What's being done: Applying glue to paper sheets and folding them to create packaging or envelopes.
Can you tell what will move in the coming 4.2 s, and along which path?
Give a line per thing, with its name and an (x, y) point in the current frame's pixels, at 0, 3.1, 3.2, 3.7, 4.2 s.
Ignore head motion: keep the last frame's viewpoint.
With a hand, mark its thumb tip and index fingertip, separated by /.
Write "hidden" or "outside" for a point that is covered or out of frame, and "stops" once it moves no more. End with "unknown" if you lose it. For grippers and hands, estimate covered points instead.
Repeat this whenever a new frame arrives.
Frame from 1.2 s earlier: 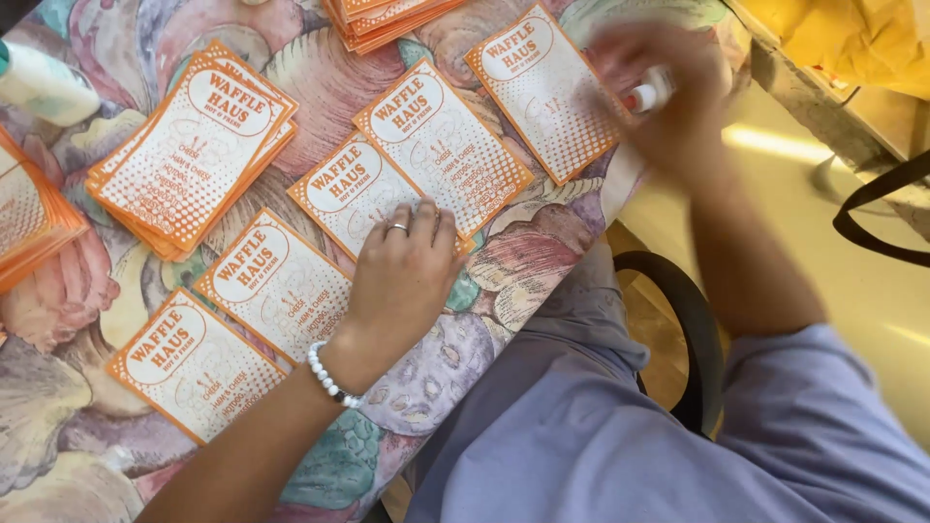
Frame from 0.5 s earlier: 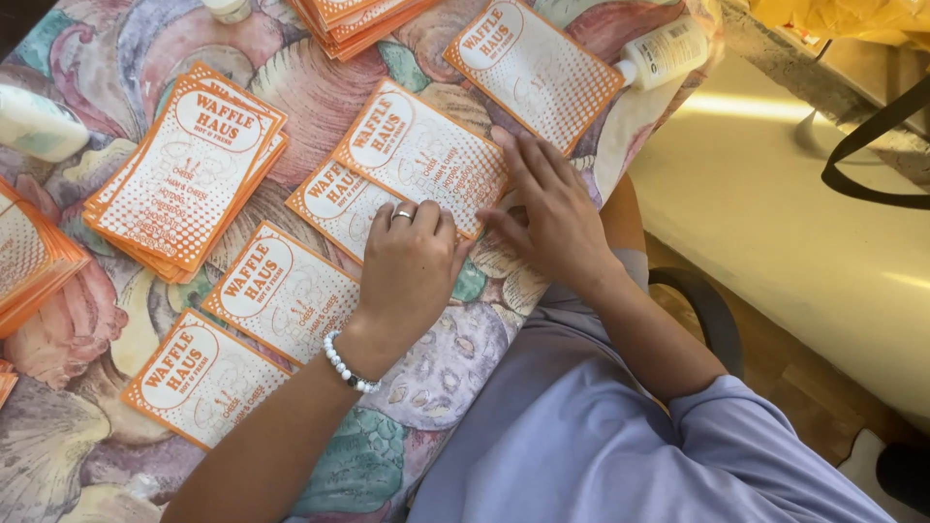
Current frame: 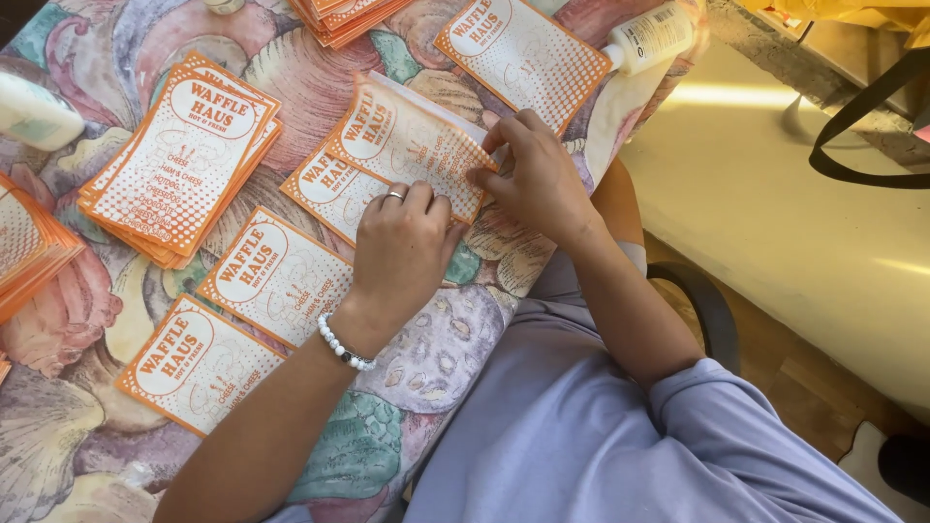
white glue bottle with red nozzle: (650, 38) (650, 38) (650, 38) (660, 47) (826, 24)
orange and white Waffle Haus paper sheet: (411, 151) (422, 229) (427, 218) (465, 185) (460, 187)
left hand: (464, 227)/(441, 214) (447, 287)/(433, 223) (452, 277)/(437, 215) (481, 244)/(473, 191) (490, 275)/(500, 222)
right hand: (473, 175)/(488, 153) outside (730, 14)/outside (688, 65)/(649, 24) (838, 24)/(811, 19)

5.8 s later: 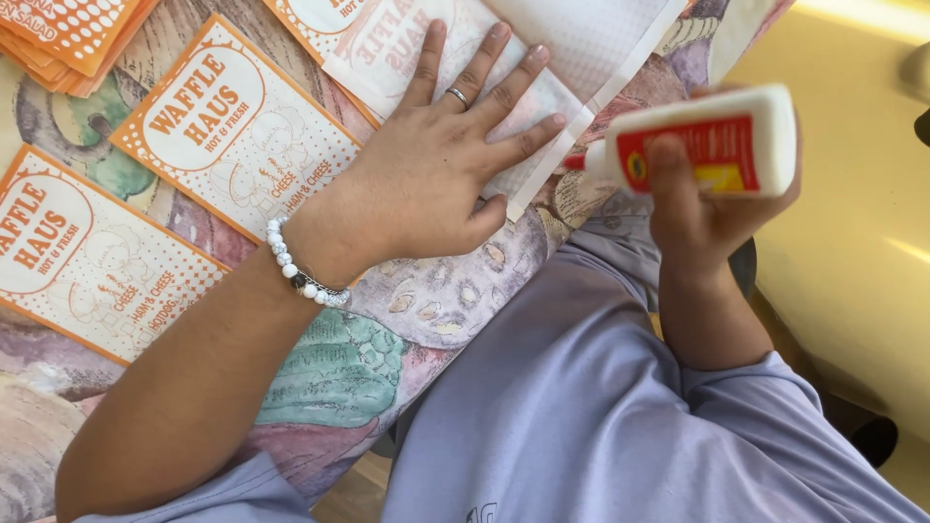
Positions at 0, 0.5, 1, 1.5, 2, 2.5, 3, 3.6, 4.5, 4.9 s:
white glue bottle with red nozzle: (695, 145) (678, 155) (689, 144) (685, 143) (712, 129) (774, 92) (817, 106) (764, 113) (622, 177) (613, 195)
orange and white Waffle Haus paper sheet: (509, 61) (508, 67) (508, 68) (505, 68) (506, 72) (497, 70) (469, 62) (475, 62) (443, 51) (444, 62)
left hand: (502, 202)/(565, 122) (505, 206)/(562, 121) (505, 206)/(563, 120) (507, 206)/(560, 118) (508, 206)/(560, 119) (503, 162)/(553, 62) (483, 180)/(500, 103) (466, 199)/(527, 127) (506, 169)/(529, 86) (494, 179)/(520, 84)
right hand: (659, 137)/(695, 115) (644, 146)/(688, 122) (653, 130)/(698, 106) (659, 126)/(700, 104) (690, 108)/(750, 85) (764, 78)/(808, 49) (832, 88)/(852, 58) (783, 95)/(798, 67) (574, 165)/(628, 137) (561, 185)/(612, 156)

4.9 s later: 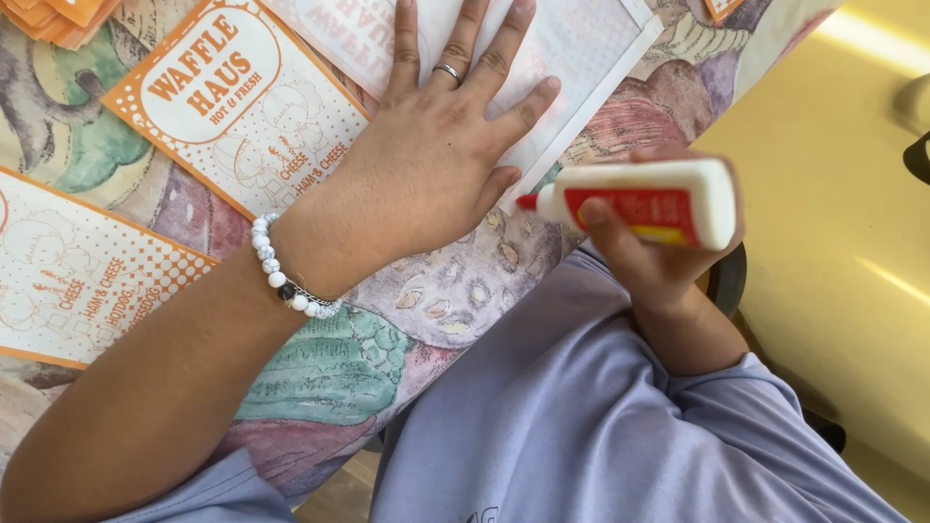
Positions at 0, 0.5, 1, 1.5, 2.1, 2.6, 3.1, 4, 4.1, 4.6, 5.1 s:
white glue bottle with red nozzle: (639, 203) (640, 191) (681, 153) (758, 83) (772, 71) (773, 68) (789, 54) outside outside outside outside
orange and white Waffle Haus paper sheet: (480, 51) (486, 67) (488, 67) (496, 67) (495, 68) (494, 66) (498, 71) (541, 100) (539, 101) (525, 84) (569, 74)
left hand: (519, 178)/(556, 82) (519, 178)/(552, 86) (521, 179)/(554, 85) (521, 177)/(558, 84) (521, 178)/(557, 85) (519, 180)/(557, 86) (520, 180)/(558, 86) (521, 104)/(533, 51) (501, 86)/outside (477, 72)/(478, 37) (538, 43)/outside
right hand: (591, 190)/(647, 164) (614, 170)/(665, 147) (657, 133)/(721, 109) (736, 68)/(819, 57) (756, 54)/(828, 37) (764, 47)/(837, 34) (782, 24)/(836, 34) outside outside outside outside

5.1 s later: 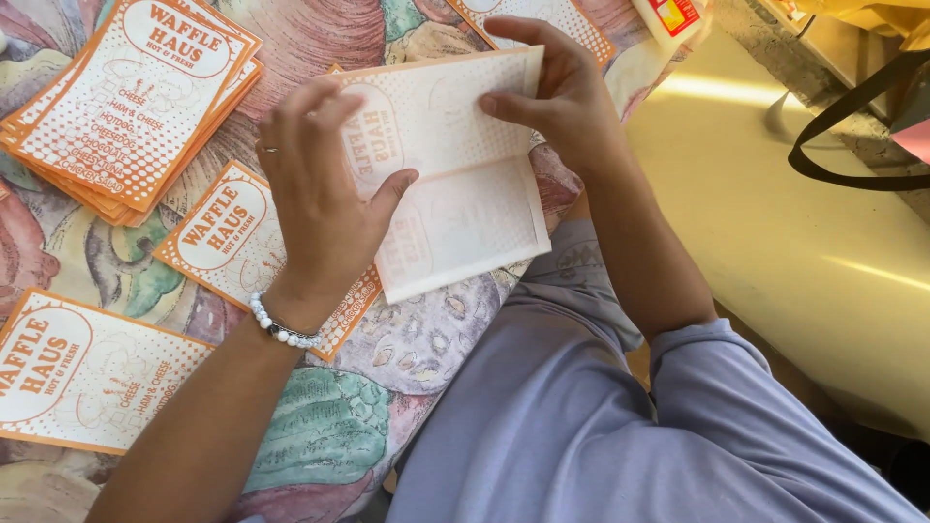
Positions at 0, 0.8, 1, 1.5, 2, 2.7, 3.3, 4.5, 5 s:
orange and white Waffle Haus paper sheet: (448, 171) (469, 234) (492, 186) (485, 199) (477, 206) (466, 222) (476, 225) (509, 181) (547, 197)
left hand: (419, 159)/(358, 103) (437, 228)/(427, 140) (450, 200)/(444, 171) (454, 178)/(436, 141) (438, 175)/(437, 168) (438, 187)/(435, 179) (450, 189)/(421, 189) (398, 150)/(403, 153) (448, 191)/(438, 182)
right hand: (480, 104)/(488, 29) (606, 210)/(554, 153) (631, 171)/(625, 67) (505, 179)/(627, 38) (544, 159)/(667, 47) (509, 159)/(514, 152) (528, 245)/(513, 130) (604, 136)/(692, 59) (597, 129)/(608, 103)

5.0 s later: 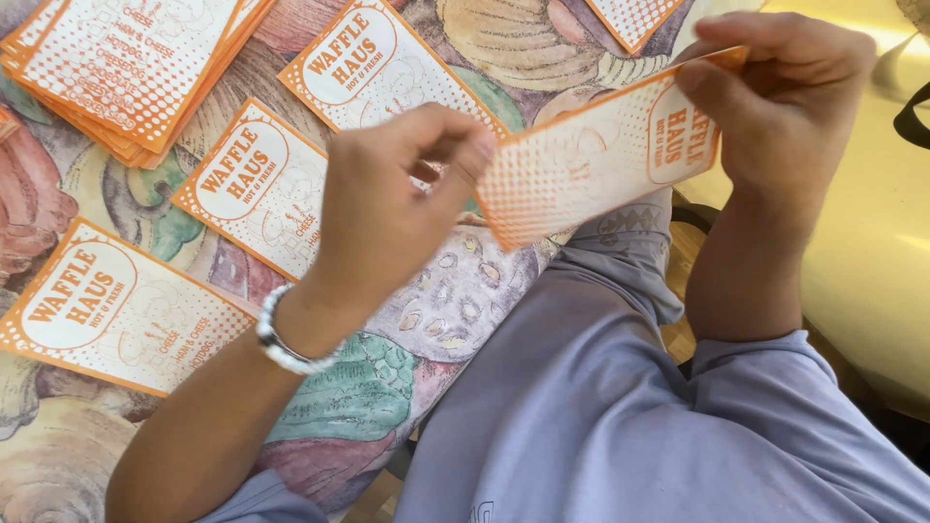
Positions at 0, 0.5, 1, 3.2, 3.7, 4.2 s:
orange and white Waffle Haus paper sheet: (603, 153) (567, 186) (581, 181) outside stops
orange and white Waffle Haus paper sheet: (395, 90) (395, 90) (395, 90) (457, 151) (448, 124) (464, 60)
left hand: (492, 143)/(479, 131) (537, 300)/(530, 191) (533, 304)/(506, 193) (414, 104)/(389, 90) (410, 87)/(387, 78) (358, 64)/(351, 44)
right hand: (677, 70)/(698, 35) (540, 210)/(522, 158) (636, 127)/(620, 85) unknown

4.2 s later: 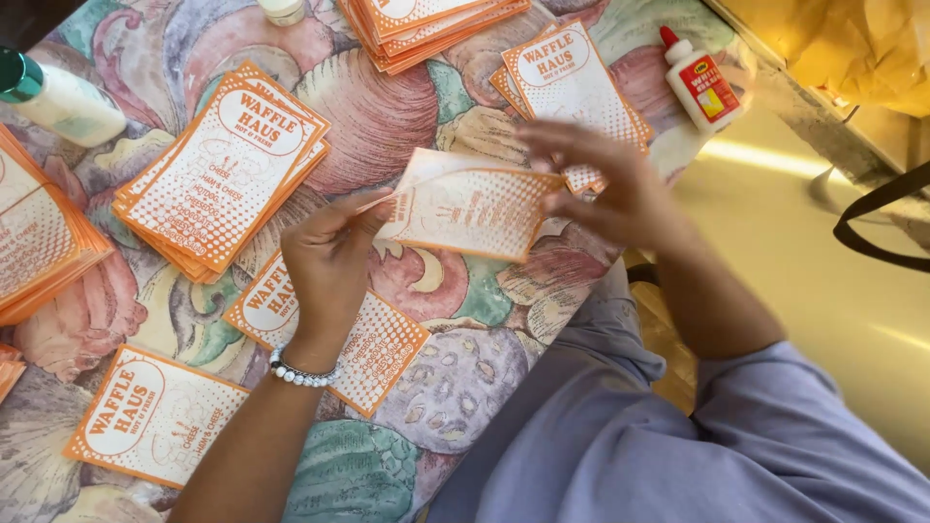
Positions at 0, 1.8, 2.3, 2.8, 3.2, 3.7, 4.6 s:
white glue bottle with red nozzle: (700, 84) (700, 84) (700, 84) (700, 84) (712, 66) (882, 103) (589, 244)
orange and white Waffle Haus paper sheet: (468, 206) (453, 223) (458, 219) (461, 211) (454, 217) stops
left hand: (388, 208)/(384, 194) (446, 276)/(475, 238) (466, 273)/(481, 219) (456, 263)/(487, 227) (475, 274)/(496, 233) (487, 284)/(494, 219) (498, 311)/(512, 258)

